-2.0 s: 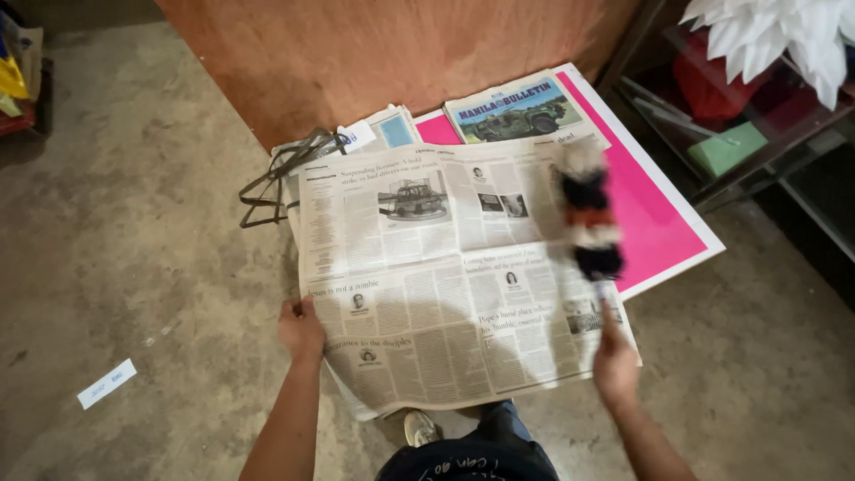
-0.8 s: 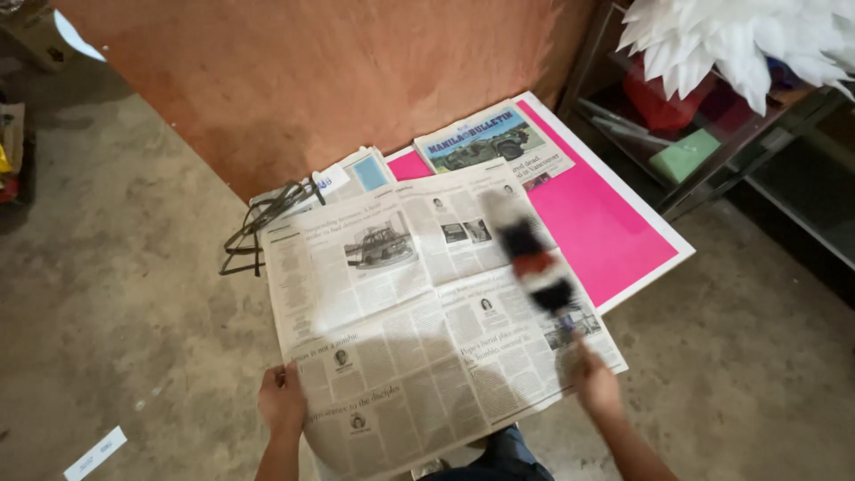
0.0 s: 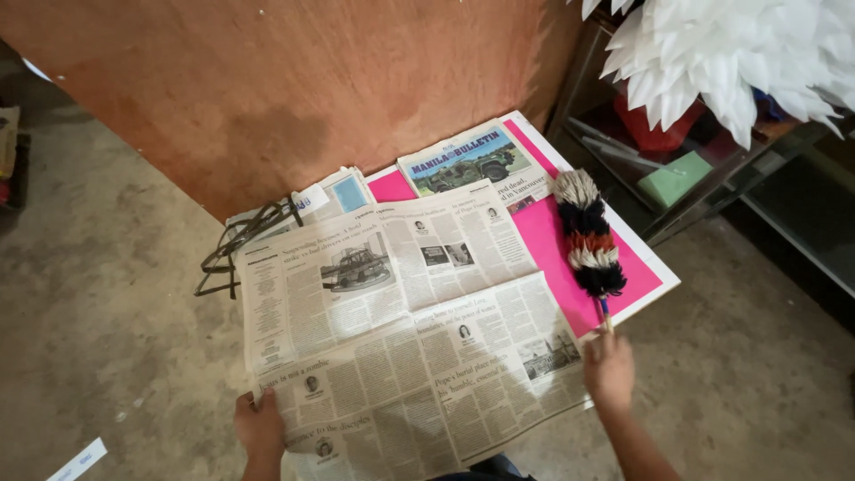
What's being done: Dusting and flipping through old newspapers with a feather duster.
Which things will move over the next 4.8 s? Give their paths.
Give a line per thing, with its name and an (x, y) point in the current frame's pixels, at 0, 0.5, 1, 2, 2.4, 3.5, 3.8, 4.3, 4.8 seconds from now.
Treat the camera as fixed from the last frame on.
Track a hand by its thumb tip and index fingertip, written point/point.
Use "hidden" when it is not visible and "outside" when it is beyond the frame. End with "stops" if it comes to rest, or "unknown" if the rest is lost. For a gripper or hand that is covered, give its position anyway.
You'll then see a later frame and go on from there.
striped feather duster: (589, 244) (589, 244) (589, 244) (589, 244) (589, 244) (589, 244) (589, 244) (597, 205) (359, 291)
open broadsheet newspaper: (410, 319) (414, 305) (422, 305) (445, 301) (430, 303) (423, 309) stops
left hand: (267, 392)/(253, 396) (268, 371)/(255, 374) (373, 360)/(352, 329) (366, 306)/(359, 298) (304, 345)/(304, 354) (278, 364)/(274, 374) (283, 366)/(262, 374) (294, 367)/(275, 376) (292, 370)/(286, 378)
right hand: (590, 342)/(601, 330) (588, 336)/(586, 331) (590, 315)/(592, 304) (408, 402)/(416, 398) (427, 316)/(425, 290) (474, 297)/(476, 275) (580, 305)/(582, 270) (613, 319)/(613, 309) (452, 323)/(446, 332)

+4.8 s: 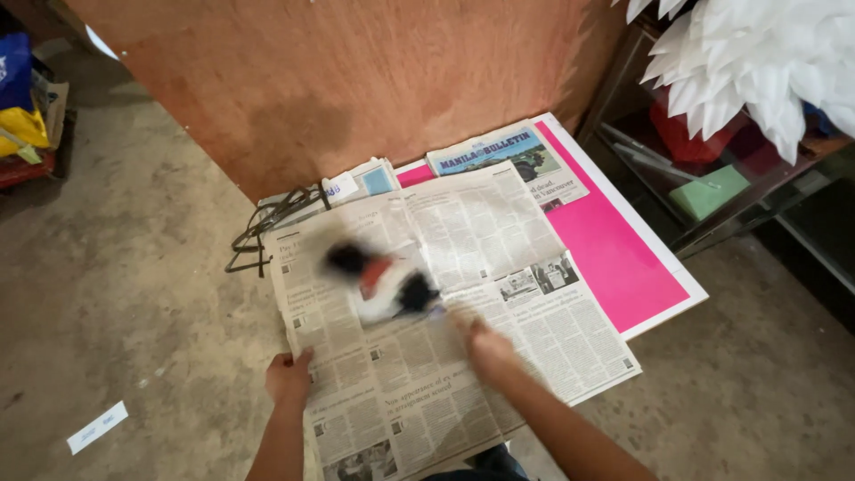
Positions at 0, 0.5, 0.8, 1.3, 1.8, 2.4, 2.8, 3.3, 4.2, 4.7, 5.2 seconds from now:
striped feather duster: (379, 279) (393, 353) (434, 333) (504, 368) (531, 346) (451, 245) (590, 227) (634, 233) stops
left hand: (307, 352)/(300, 360) (301, 347)/(297, 359) (306, 345)/(304, 354) (302, 349)/(303, 363) (412, 368)/(390, 330) (410, 371)/(386, 331) (409, 372)/(384, 333) (410, 374)/(386, 334) (410, 373)/(386, 334) (409, 373)/(387, 334) (272, 314)/(316, 306)
right hand: (471, 317)/(462, 327) (483, 405)/(486, 426) (522, 441)/(511, 412) (602, 477)/(594, 470) (593, 468)/(589, 451) (503, 331)/(498, 303) (610, 320)/(610, 293) (631, 329)/(642, 312) (632, 348)/(629, 346) (546, 350)/(532, 344) (351, 446)/(369, 442)

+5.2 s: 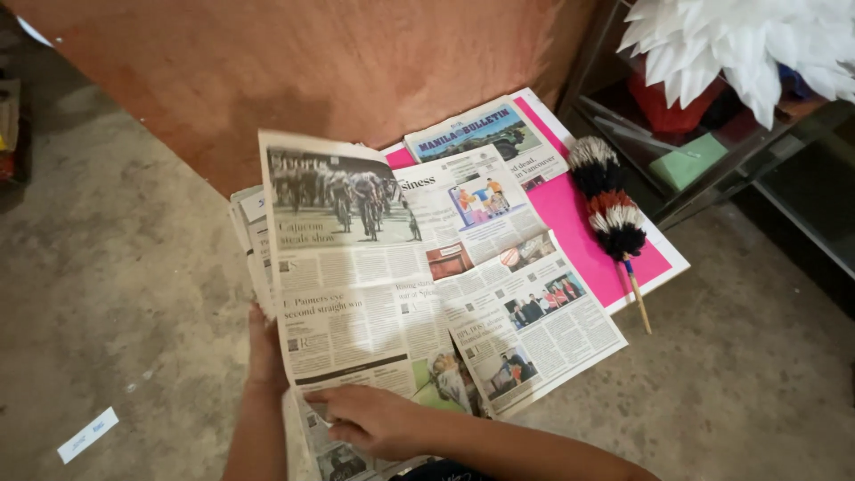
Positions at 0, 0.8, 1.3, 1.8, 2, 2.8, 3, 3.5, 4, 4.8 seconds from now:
striped feather duster: (609, 206) (609, 206) (609, 206) (602, 192) (426, 221) (343, 370) (413, 319) (470, 390) (505, 311) (475, 242)
left hand: (248, 310)/(296, 299) (292, 359)/(291, 363) (296, 360)/(281, 360) (296, 352)/(284, 357) (299, 349)/(285, 355) (300, 349)/(296, 348) (294, 352)/(292, 354) (298, 347)/(295, 348) (357, 334)/(332, 309) (467, 385)/(459, 340)
right hand: (333, 436)/(351, 432) (439, 297)/(438, 273) (608, 297)/(620, 263) (616, 296)/(617, 288) (499, 323)/(498, 305) (456, 422)/(433, 403) (505, 399)/(481, 369) outside/(562, 465) (572, 428)/(564, 404) (539, 331)/(528, 301)

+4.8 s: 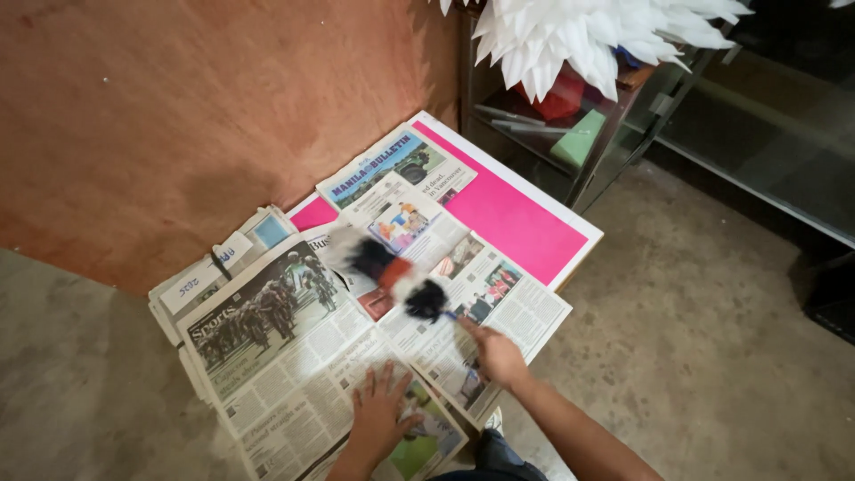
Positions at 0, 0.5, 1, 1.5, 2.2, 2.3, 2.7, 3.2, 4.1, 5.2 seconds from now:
striped feather duster: (395, 275) (364, 263) (506, 200) (526, 203) (526, 203) (526, 203) (526, 203) (526, 203) (526, 203) (520, 195)
left hand: (426, 416)/(409, 373) (427, 417)/(410, 378) (429, 421)/(411, 380) (427, 418)/(409, 379) (420, 413)/(405, 376) (420, 407)/(403, 376) (401, 330)/(412, 324) (405, 358)/(400, 343) (282, 465)/(284, 464) (266, 449)/(251, 468)
right hand: (480, 341)/(463, 315) (453, 318)/(430, 298) (543, 283)/(533, 256) (544, 295)/(549, 282) (552, 304)/(550, 294) (549, 294)/(552, 302) (468, 345)/(454, 336) (423, 415)/(430, 404) (559, 306)/(557, 309) (563, 277)/(564, 263)

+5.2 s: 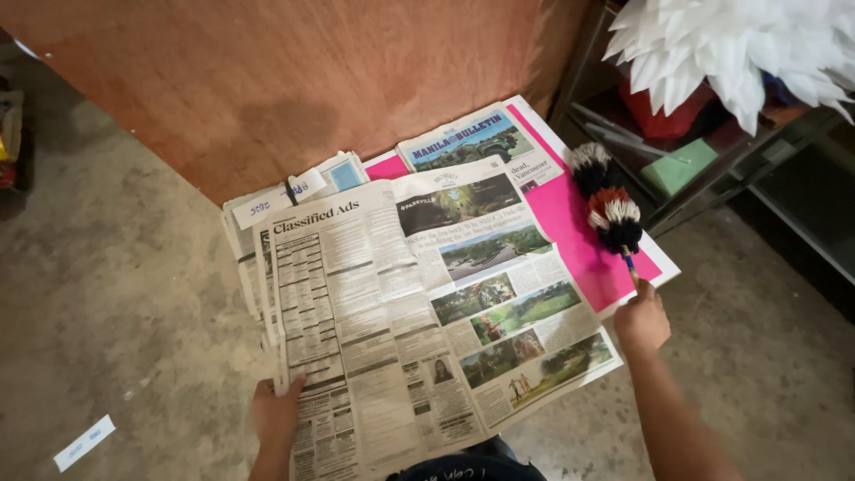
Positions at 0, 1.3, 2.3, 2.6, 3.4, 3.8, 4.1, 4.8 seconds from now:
striped feather duster: (609, 203) (394, 386) (495, 335) (580, 321) (537, 239) (479, 218) (577, 201) (601, 206)
left hand: (301, 377)/(283, 389) (304, 395)/(315, 392) (316, 383)/(318, 387) (316, 383)/(321, 387) (312, 387)/(305, 396) (307, 390)/(299, 400) (307, 391)/(309, 398) (308, 393)/(286, 399)
right hand: (631, 300)/(635, 285) (526, 440)/(491, 410) (586, 452)/(577, 428) (632, 444)/(632, 418) (570, 346)/(572, 311) (536, 297)/(532, 272) (610, 286)/(610, 272) (620, 341)/(637, 348)

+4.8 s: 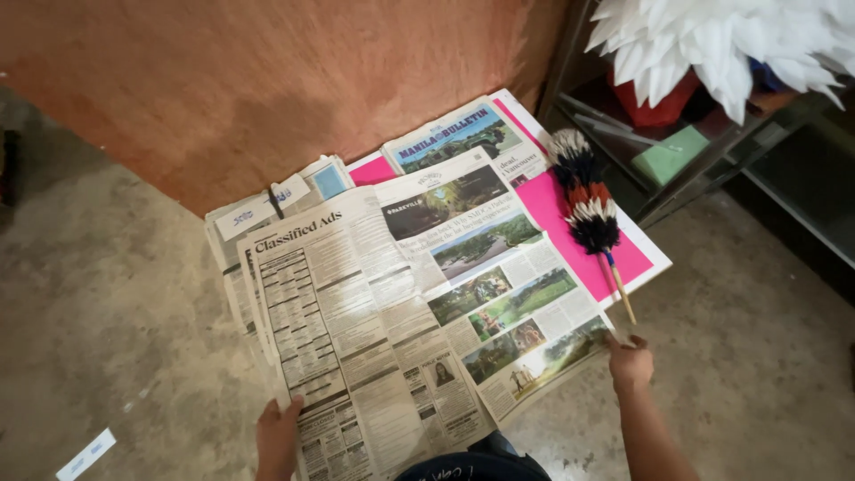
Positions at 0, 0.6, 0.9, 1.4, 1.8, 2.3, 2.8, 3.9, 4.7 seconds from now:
striped feather duster: (588, 199) (588, 199) (588, 199) (588, 199) (588, 199) (588, 199) (588, 199) (343, 289) (356, 376)
left hand: (297, 400)/(276, 406) (476, 336)/(470, 329) (528, 319)/(513, 319) (492, 332)/(480, 326) (303, 423)/(302, 429) (299, 465)/(299, 474) (291, 355)/(288, 372) (295, 359)/(289, 368) (290, 373)/(291, 376)
right hand: (611, 335)/(629, 341) (554, 343)/(562, 340) (531, 357)/(544, 354) (598, 336)/(605, 346) (605, 354)/(611, 358) (612, 352)/(617, 356) (615, 289)/(634, 275) (449, 350)/(429, 330) (466, 438)/(439, 411)

